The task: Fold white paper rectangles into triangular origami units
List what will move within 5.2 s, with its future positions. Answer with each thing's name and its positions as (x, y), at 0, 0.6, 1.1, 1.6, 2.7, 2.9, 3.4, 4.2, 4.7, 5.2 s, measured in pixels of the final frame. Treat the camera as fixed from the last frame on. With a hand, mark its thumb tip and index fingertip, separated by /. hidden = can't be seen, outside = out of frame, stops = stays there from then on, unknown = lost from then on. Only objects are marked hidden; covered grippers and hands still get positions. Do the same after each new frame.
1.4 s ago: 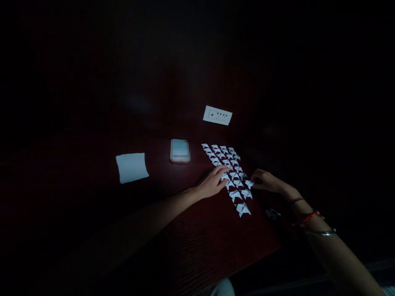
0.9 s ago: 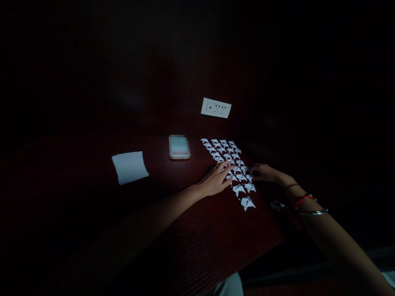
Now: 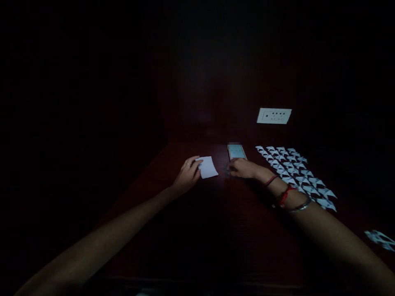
white paper rectangle: (207, 167) (204, 168) (207, 161) (222, 166) (233, 184) (233, 184) (233, 184) (236, 184) (237, 189) (238, 191)
left hand: (200, 170)/(204, 161) (189, 167)/(194, 163) (195, 173)/(196, 159) (198, 180)/(198, 158) (212, 179)/(221, 160) (210, 176)/(220, 160) (209, 176)/(221, 163) (224, 198)/(231, 188) (224, 200)/(230, 186) (221, 197)/(228, 189)
right hand: (230, 174)/(227, 171) (210, 177)/(207, 174) (214, 159)/(212, 161) (234, 166)/(232, 165) (239, 177)/(236, 179) (243, 175)/(240, 178) (241, 175)/(239, 178) (235, 178)/(234, 173) (234, 184)/(232, 177) (232, 181)/(230, 174)

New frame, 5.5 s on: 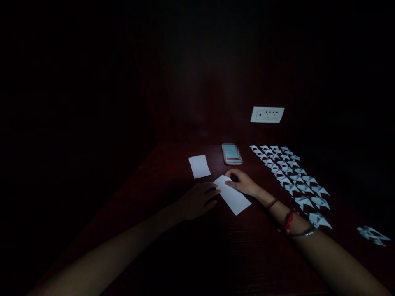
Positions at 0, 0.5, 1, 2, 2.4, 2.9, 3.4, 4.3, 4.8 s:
white paper rectangle: (233, 196) (233, 199) (229, 204) (229, 207) (228, 207) (231, 209) stops
left hand: (216, 202)/(222, 192) (216, 202)/(221, 192) (215, 199)/(219, 191) (215, 199)/(215, 193) (214, 198)/(215, 191) (214, 198)/(214, 187) (215, 199)/(216, 192) (211, 198)/(216, 191) (209, 205)/(218, 195)
right hand: (227, 183)/(226, 178) (231, 184)/(224, 184) (233, 194)/(221, 193) (230, 200)/(219, 198) (230, 202)/(219, 201) (232, 200)/(221, 200) (232, 201)/(220, 202) (230, 205)/(219, 204) (229, 205)/(218, 203)

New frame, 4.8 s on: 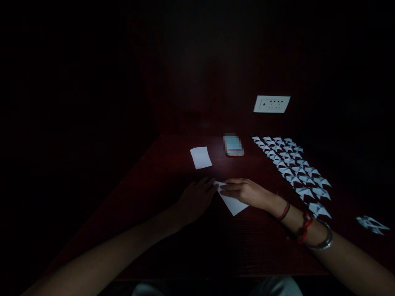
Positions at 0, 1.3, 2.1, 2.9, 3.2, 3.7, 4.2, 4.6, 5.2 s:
white paper rectangle: (233, 201) (234, 203) (243, 197) (242, 193) stops
left hand: (210, 195)/(219, 186) (211, 197)/(216, 186) (219, 189)/(228, 180) (221, 183)/(228, 175) (220, 183)/(230, 177) (220, 183)/(230, 177) stops
right hand: (231, 196)/(220, 194) (231, 196)/(221, 197) (245, 192)/(232, 190) (246, 188)/(233, 187) (245, 187)/(233, 187) (243, 178)/(232, 179) (235, 176)/(226, 177) (238, 178)/(230, 178) (253, 182)/(246, 186)

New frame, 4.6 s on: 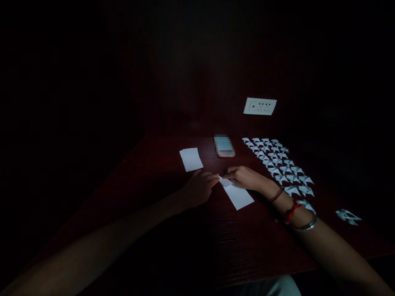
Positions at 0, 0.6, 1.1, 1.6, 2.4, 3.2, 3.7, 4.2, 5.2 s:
left hand: (210, 188)/(221, 180) (209, 188)/(222, 180) (212, 188)/(223, 181) (221, 188)/(222, 183) (225, 183)/(226, 183) (225, 182)/(227, 183) (220, 181)/(221, 182) (218, 176)/(220, 172) (230, 195)/(234, 188)
right hand: (230, 180)/(222, 181) (245, 184)/(238, 189) (249, 177)/(240, 177) (233, 186)/(233, 187) (236, 184)/(234, 184) (236, 183)/(234, 183) (240, 179)/(237, 178) (241, 175)/(242, 178) (240, 177)/(240, 178)

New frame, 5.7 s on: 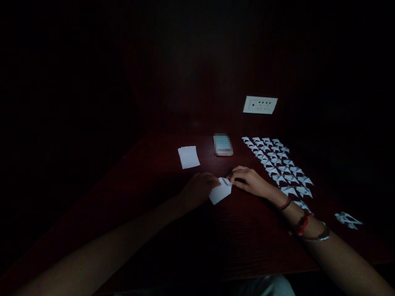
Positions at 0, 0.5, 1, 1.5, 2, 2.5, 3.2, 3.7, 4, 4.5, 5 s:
left hand: (214, 187)/(223, 185) (216, 188)/(225, 181) (214, 189)/(225, 183) (214, 188)/(225, 183) (214, 190)/(225, 183) (213, 188)/(225, 184) (217, 191)/(225, 185) (214, 190)/(224, 184) (212, 189)/(222, 183) (220, 193)/(224, 186) (219, 193)/(223, 187)
right hand: (234, 184)/(231, 186) (233, 187)/(227, 188) (233, 187)/(228, 189) (234, 187)/(228, 191) (233, 188)/(226, 190) (234, 184)/(225, 185) (231, 183)/(223, 183) (237, 184)/(231, 187) (240, 181)/(234, 181) (232, 185)/(224, 180) (236, 185)/(236, 188)

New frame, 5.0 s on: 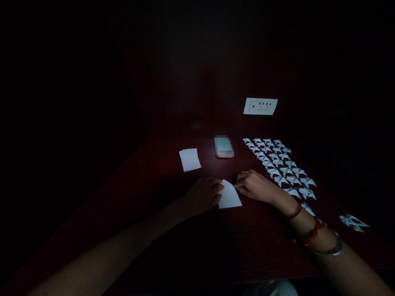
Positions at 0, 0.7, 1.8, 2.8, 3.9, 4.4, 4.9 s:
white paper rectangle: (229, 196) (232, 186) (228, 187) stops
right hand: (238, 188)/(238, 191) (236, 182)/(235, 175) (238, 189)/(228, 187) (243, 192)/(228, 191) (236, 185)/(226, 185) (237, 185)/(230, 187) (251, 190)/(242, 193)

